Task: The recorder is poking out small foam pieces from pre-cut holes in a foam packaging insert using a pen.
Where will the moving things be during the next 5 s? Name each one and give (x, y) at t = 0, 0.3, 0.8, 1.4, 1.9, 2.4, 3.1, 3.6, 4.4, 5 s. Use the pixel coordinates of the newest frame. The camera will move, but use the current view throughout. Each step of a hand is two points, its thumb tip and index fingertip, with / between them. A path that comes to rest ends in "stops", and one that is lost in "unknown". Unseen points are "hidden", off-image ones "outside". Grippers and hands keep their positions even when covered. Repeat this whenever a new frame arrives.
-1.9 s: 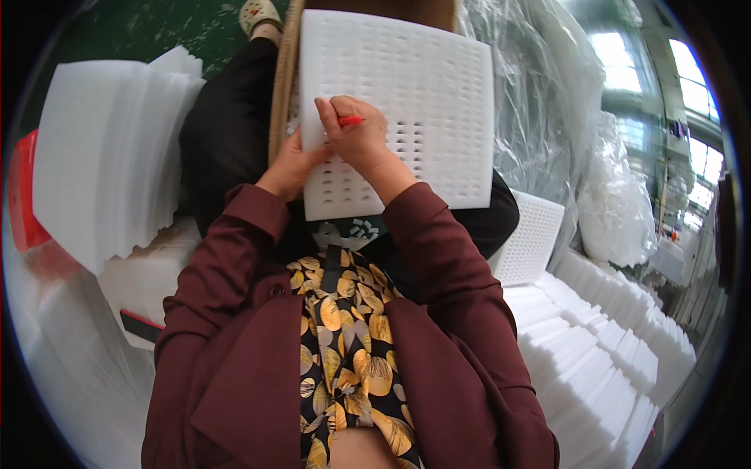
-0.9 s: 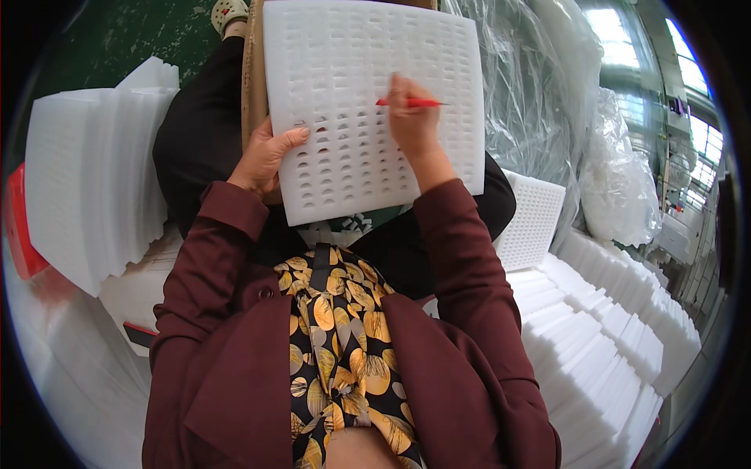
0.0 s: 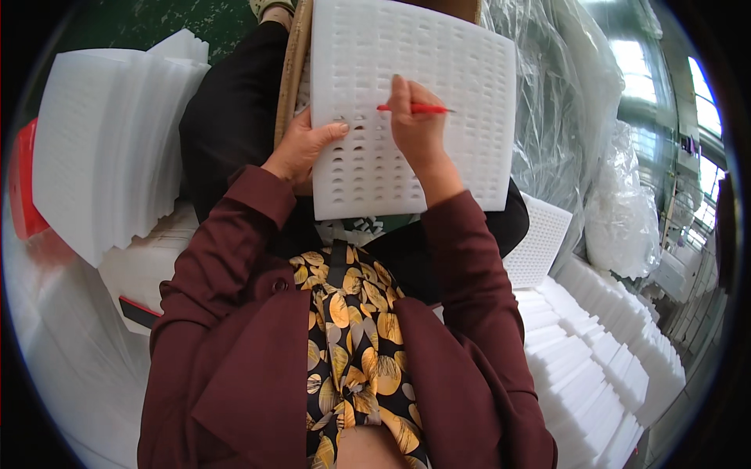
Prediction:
white perforated foam sheet: (411, 111) (414, 109) (415, 99) (480, 105) (594, 142) (578, 105) (485, 79) (436, 98) (412, 123) (403, 128)
red pen: (415, 108) (394, 106) (479, 134) (558, 217) (576, 236) (589, 256) (555, 200) (534, 181) (443, 144) (454, 127)
left hand: (345, 133)/(346, 114) (345, 133)/(346, 110) (338, 126)/(343, 107) (286, 113)/(312, 80) (329, 176)/(353, 117) (302, 91)/(349, 79) (329, 128)/(349, 105) (337, 74)/(347, 72) (342, 111)/(344, 104) (337, 112)/(340, 108)
right hand: (398, 85)/(400, 115) (374, 84)/(380, 113) (477, 108)/(457, 109) (574, 201)/(567, 175) (599, 227)/(589, 205) (613, 248)/(603, 228) (574, 178)/(559, 167) (556, 154)/(543, 143) (432, 118)/(437, 137) (434, 101)/(435, 123)

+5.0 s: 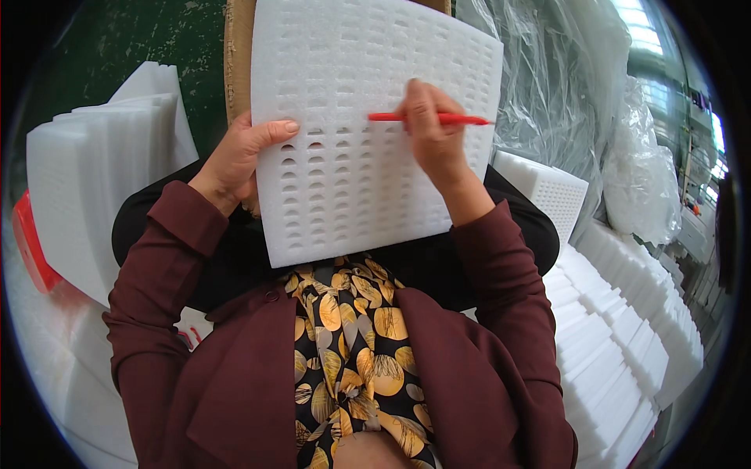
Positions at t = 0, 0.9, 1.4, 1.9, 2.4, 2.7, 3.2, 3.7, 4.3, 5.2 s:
white perforated foam sheet: (371, 129) (388, 105) (392, 110) (386, 106) (390, 102) (385, 103) (386, 100) (386, 100) (393, 99) (390, 105)
red pen: (429, 118) (414, 99) (388, 112) (418, 95) (440, 96) (472, 90) (473, 96) (445, 90) (390, 115) (466, 88)
left hand: (292, 129)/(299, 120) (316, 111)/(322, 99) (330, 128)/(335, 102) (315, 134)/(324, 110) (317, 122)/(322, 104) (312, 123)/(316, 104) (314, 124)/(318, 102) (320, 127)/(327, 102) (333, 132)/(339, 104) (317, 125)/(324, 107)
right hand: (400, 92)/(406, 117) (384, 67)/(385, 96) (360, 82)/(367, 104) (382, 71)/(384, 98) (439, 62)/(429, 87) (460, 61)/(451, 83) (460, 65)/(449, 89) (418, 63)/(416, 90) (367, 82)/(374, 108) (445, 61)/(430, 84)

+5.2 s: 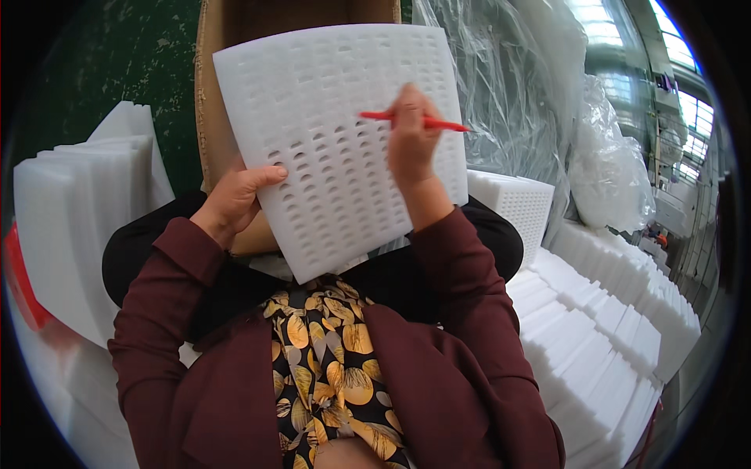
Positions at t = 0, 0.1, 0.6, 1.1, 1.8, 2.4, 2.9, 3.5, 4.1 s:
red pen: (414, 121) (433, 114) (414, 110) (372, 134) (355, 129) (303, 152) (410, 120) (372, 101) (391, 97)
left hand: (283, 169)/(288, 149) (283, 166)/(289, 148) (288, 166)/(290, 143) (295, 172)/(297, 145) (289, 166)/(292, 144) (279, 172)/(283, 151) (273, 160)/(271, 139) stops
right hand: (393, 97)/(382, 120) (431, 88)/(412, 110) (387, 88)/(386, 116) (348, 102)/(353, 129) (331, 106)/(328, 134) (282, 131)/(288, 155) (408, 93)/(392, 117) (372, 80)/(376, 102) (360, 75)/(354, 98)

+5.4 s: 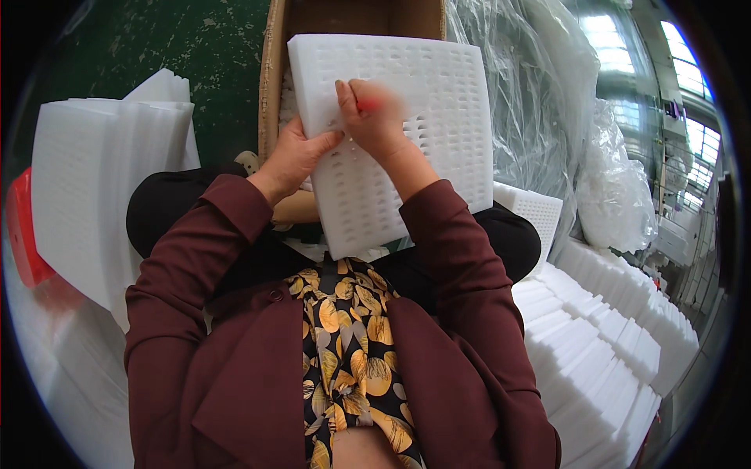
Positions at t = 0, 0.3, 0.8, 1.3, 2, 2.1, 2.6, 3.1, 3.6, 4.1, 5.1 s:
white perforated foam sheet: (394, 136) (394, 132) (399, 130) (391, 128) (381, 125) (384, 128) (524, 177) (390, 148) (388, 150) (388, 151) (395, 148)
red pen: (366, 104) (375, 103) (429, 119) (504, 125) (505, 129) (498, 130) (495, 140) (493, 149) (444, 119) (424, 109) (371, 117)
left hand: (339, 134)/(339, 116) (341, 131)/(340, 111) (342, 136)/(343, 110) (324, 127)/(326, 109) (301, 110)/(314, 106) (328, 130)/(340, 124) (392, 108)/(394, 101) (322, 102)/(325, 101) (323, 116)/(325, 111) (322, 118)/(323, 111) (334, 122)/(339, 110)
right hand: (362, 80)/(362, 104) (364, 75)/(361, 100) (413, 85)/(401, 115) (501, 94)/(482, 90) (508, 104)/(491, 102) (496, 107)/(481, 107) (509, 151)/(497, 148) (498, 121)/(481, 131) (444, 94)/(430, 114) (406, 89)/(407, 112) (358, 87)/(367, 108)

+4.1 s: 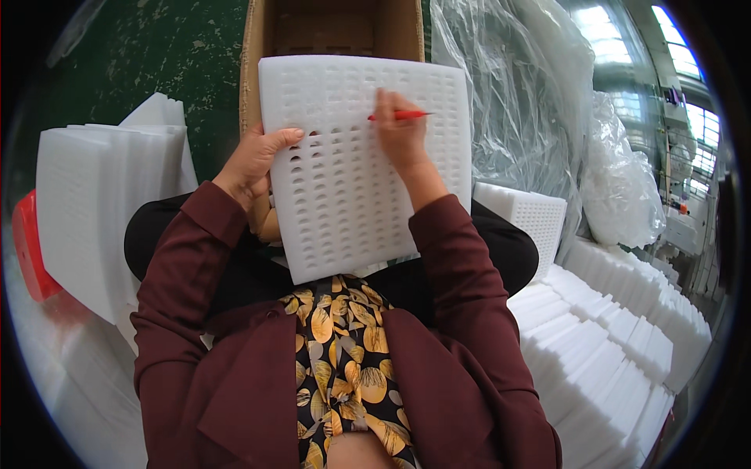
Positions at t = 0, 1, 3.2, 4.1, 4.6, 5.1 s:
white perforated foam sheet: (366, 162) (373, 158) (348, 166) (360, 158) (374, 170) (357, 156)
red pen: (400, 115) (344, 129) (312, 124) (334, 96) (405, 118) (303, 104)
left hand: (297, 135)/(299, 127) (308, 137)/(314, 125) (265, 152)/(277, 139) (271, 130)/(287, 129) (298, 135)/(310, 125) (273, 138)/(289, 135)
right hand: (379, 97)/(384, 119) (328, 100)/(339, 120) (325, 106)/(327, 119) (318, 85)/(321, 109) (379, 94)/(368, 110) (291, 100)/(298, 115)

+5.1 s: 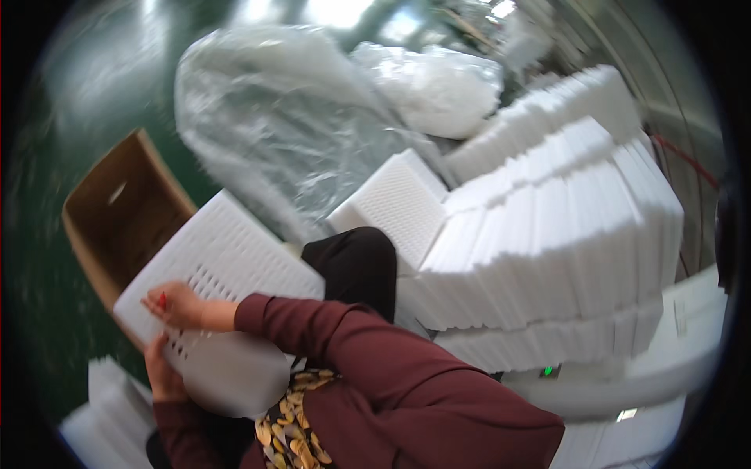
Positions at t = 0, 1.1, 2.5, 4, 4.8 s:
white perforated foam sheet: (221, 300) (215, 286) (239, 293) (222, 284) (223, 285)
red pen: (162, 301) (236, 209) (208, 138) (215, 305) (202, 303)
left hand: (167, 335)/(175, 325) (154, 328)/(162, 313) (169, 341)/(165, 307) (212, 325)/(203, 306) (210, 324)/(203, 308)
right hand: (155, 305)/(165, 311) (231, 202)/(236, 189) (170, 148)/(176, 142) (192, 290)/(206, 300) (183, 302)/(198, 311)

